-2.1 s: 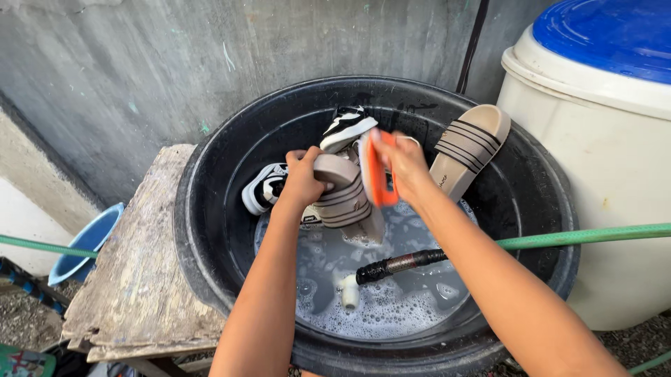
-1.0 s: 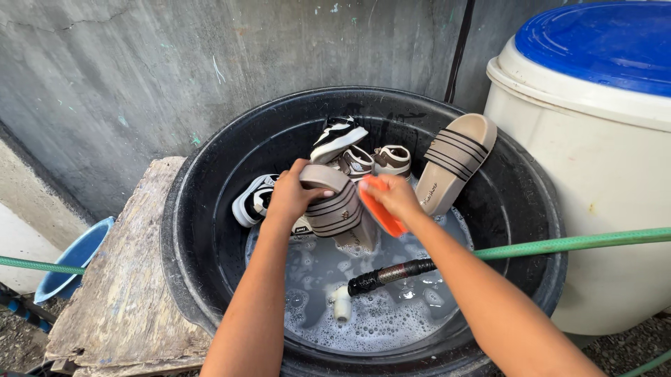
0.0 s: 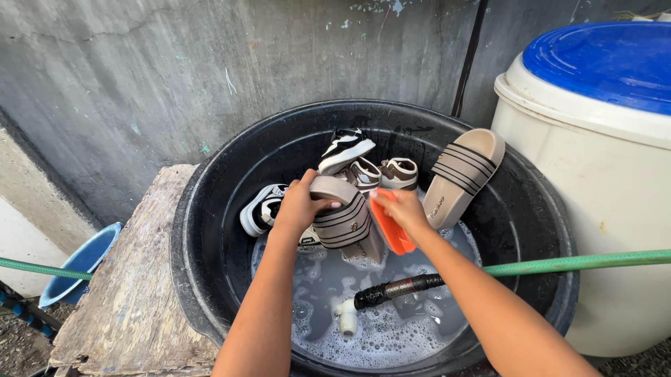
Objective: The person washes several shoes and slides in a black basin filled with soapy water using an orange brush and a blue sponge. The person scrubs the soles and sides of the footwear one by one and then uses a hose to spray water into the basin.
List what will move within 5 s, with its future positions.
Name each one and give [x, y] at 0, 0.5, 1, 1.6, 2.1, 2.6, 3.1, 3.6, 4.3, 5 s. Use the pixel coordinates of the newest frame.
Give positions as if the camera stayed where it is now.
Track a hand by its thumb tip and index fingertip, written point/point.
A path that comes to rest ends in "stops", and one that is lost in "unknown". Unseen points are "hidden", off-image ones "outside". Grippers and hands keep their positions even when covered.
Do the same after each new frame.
beige slide with black stripes: [345, 222] [343, 221] [345, 222] [358, 221] [357, 222] [356, 219] [357, 219] [359, 218] [354, 225] [345, 224]
orange scrub brush: [392, 222] [387, 218] [404, 234] [394, 203] [393, 203] [392, 201] [390, 200] [393, 198] [386, 202] [421, 260]
left hand: [340, 206]/[321, 176] [328, 209]/[321, 176] [329, 210]/[322, 177] [342, 207]/[325, 180] [333, 205]/[320, 206] [223, 159]/[231, 173] [232, 174]/[231, 178] [238, 183]/[230, 178] [346, 229]/[323, 180] [331, 216]/[314, 189]
right hand: [373, 195]/[375, 199] [368, 193]/[373, 203] [378, 216]/[392, 214] [363, 207]/[379, 183] [363, 209]/[379, 188] [364, 205]/[381, 189] [363, 205]/[378, 177] [365, 205]/[379, 181] [359, 213]/[368, 185] [406, 267]/[401, 257]

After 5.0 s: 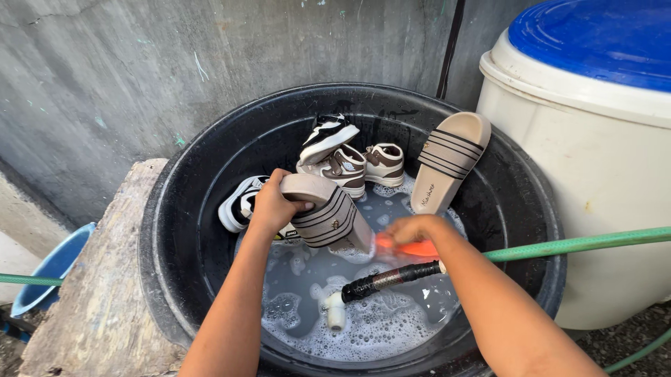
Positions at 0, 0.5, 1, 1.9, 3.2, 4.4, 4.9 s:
beige slide with black stripes: [328, 215] [329, 201] [326, 199] [324, 204] stops
orange scrub brush: [409, 246] [353, 174] [358, 188] [352, 185] [354, 182] [344, 186] [346, 184]
left hand: [313, 207]/[294, 179] [300, 169]/[305, 150] [295, 169]/[302, 149] [323, 163]/[312, 157] [321, 167]/[313, 161] [317, 166]/[309, 157] [318, 163]/[310, 155]
right hand: [394, 254]/[389, 243] [346, 151]/[350, 161] [343, 159]/[350, 171] [345, 159]/[349, 171] [348, 157]/[354, 167] [326, 177]/[334, 177] [328, 172]/[335, 176]

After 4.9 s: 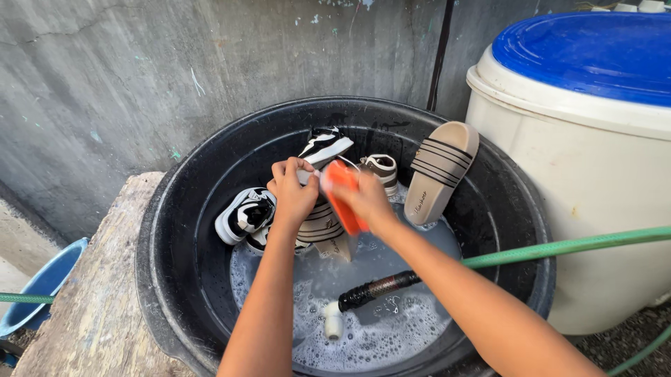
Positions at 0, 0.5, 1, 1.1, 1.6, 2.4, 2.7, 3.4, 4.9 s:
beige slide with black stripes: [322, 218] [323, 220] [320, 218] [319, 218] [317, 221] [319, 216] [323, 217] [327, 220] [336, 216]
orange scrub brush: [345, 198] [347, 201] [350, 218] [353, 225] [343, 216] [395, 232] [421, 257] [338, 170] [373, 186]
left hand: [317, 177]/[309, 169] [318, 177]/[310, 169] [314, 176]/[305, 169] [309, 176]/[300, 169] [311, 177]/[304, 171] [318, 174]/[310, 171] [315, 170]/[313, 169] [321, 178]/[318, 172] [331, 172]/[311, 160]
right hand: [327, 186]/[334, 190] [334, 183]/[337, 187] [331, 200]/[335, 204] [330, 202]/[337, 209] [326, 196]/[329, 198] [367, 237]/[382, 220] [399, 276]/[401, 268] [331, 154]/[333, 152] [343, 189]/[361, 185]

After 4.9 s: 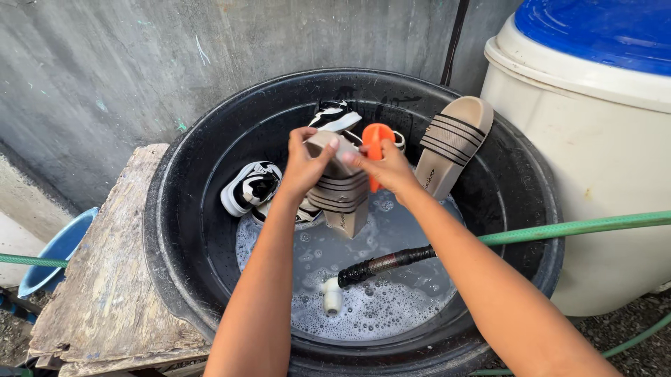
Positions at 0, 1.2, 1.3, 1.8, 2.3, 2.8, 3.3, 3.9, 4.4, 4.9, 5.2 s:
beige slide with black stripes: [340, 186] [326, 198] [325, 198] [326, 199] [325, 180] [313, 176] [311, 167] [305, 172] [318, 178] [334, 183] [344, 167]
orange scrub brush: [379, 156] [388, 249] [373, 234] [339, 183] [353, 161] [348, 155] [352, 176] [423, 215] [395, 166] [369, 149] [369, 143]
left hand: [335, 141]/[314, 129] [255, 155]/[316, 157] [258, 152]/[320, 152] [281, 152]/[319, 156] [312, 159]/[324, 150] [314, 150]/[328, 139] [306, 145]/[327, 136] [278, 147]/[309, 135] [287, 146]/[329, 144] [325, 145]/[361, 147] [339, 147]/[362, 149]
right hand: [347, 159]/[366, 155] [364, 250]/[369, 251] [356, 225]/[359, 228] [328, 201]/[343, 183] [330, 166]/[335, 152] [335, 145]/[353, 158] [334, 154]/[345, 156] [394, 231]/[401, 223] [375, 147]/[388, 158] [347, 142]/[360, 140] [346, 143]/[360, 138]

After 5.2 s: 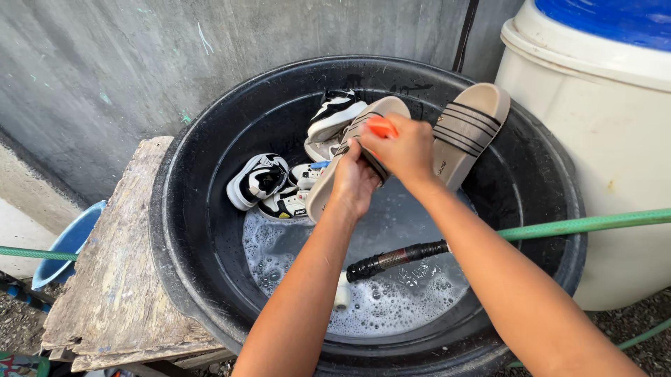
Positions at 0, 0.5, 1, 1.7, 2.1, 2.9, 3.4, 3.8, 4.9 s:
beige slide with black stripes: [354, 158] [331, 161] [323, 150] [331, 169] [328, 163] [328, 169] [361, 180] [353, 196] [331, 186]
orange scrub brush: [382, 133] [425, 222] [395, 156] [383, 134] [376, 139] [377, 169] [409, 154] [373, 135] [329, 179]
left hand: [350, 137]/[374, 139] [299, 149]/[318, 134] [346, 147]/[347, 133] [363, 178]/[363, 176] [358, 177]/[360, 172] [338, 133]/[360, 132] [306, 147]/[356, 154] [359, 151]/[336, 110] [319, 127]/[317, 123]
right hand: [358, 133]/[372, 128] [413, 235]/[429, 228] [375, 134]/[381, 141] [371, 111]/[375, 123] [369, 107]/[372, 126] [360, 148]/[365, 146] [382, 144]/[394, 139] [361, 160]/[362, 128] [310, 203]/[332, 188]

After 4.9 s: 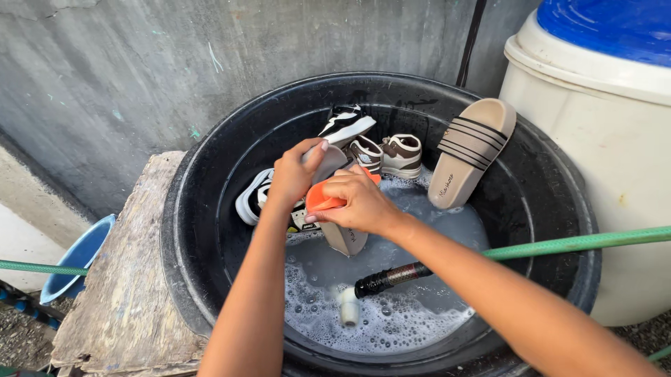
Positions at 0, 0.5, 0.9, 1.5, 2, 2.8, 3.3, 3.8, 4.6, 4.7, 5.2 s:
beige slide with black stripes: [338, 201] [333, 202] [338, 201] [339, 206] [340, 203] [351, 200] [349, 198] [350, 198] [357, 203] [357, 203] [349, 207]
orange scrub brush: [335, 195] [344, 188] [392, 166] [354, 181] [435, 204] [424, 255] [368, 181] [381, 197] [375, 190] [373, 186] [370, 197]
left hand: [326, 144]/[323, 140] [328, 147]/[326, 143] [333, 148]/[331, 144] [338, 148]/[335, 144] [332, 149]/[331, 132] [355, 147]/[329, 141] [326, 145]/[321, 151] [324, 147]/[316, 152] [333, 148]/[332, 148] [334, 149]/[332, 149] [325, 151]/[323, 150]
right hand: [317, 218]/[339, 203] [329, 219]/[353, 204] [359, 184]/[366, 172] [340, 204]/[353, 193] [409, 212]/[415, 205] [428, 258]/[424, 257] [357, 169]/[353, 166] [363, 182]/[368, 188] [359, 171]/[362, 176] [358, 169]/[361, 176] [359, 169]/[361, 182]

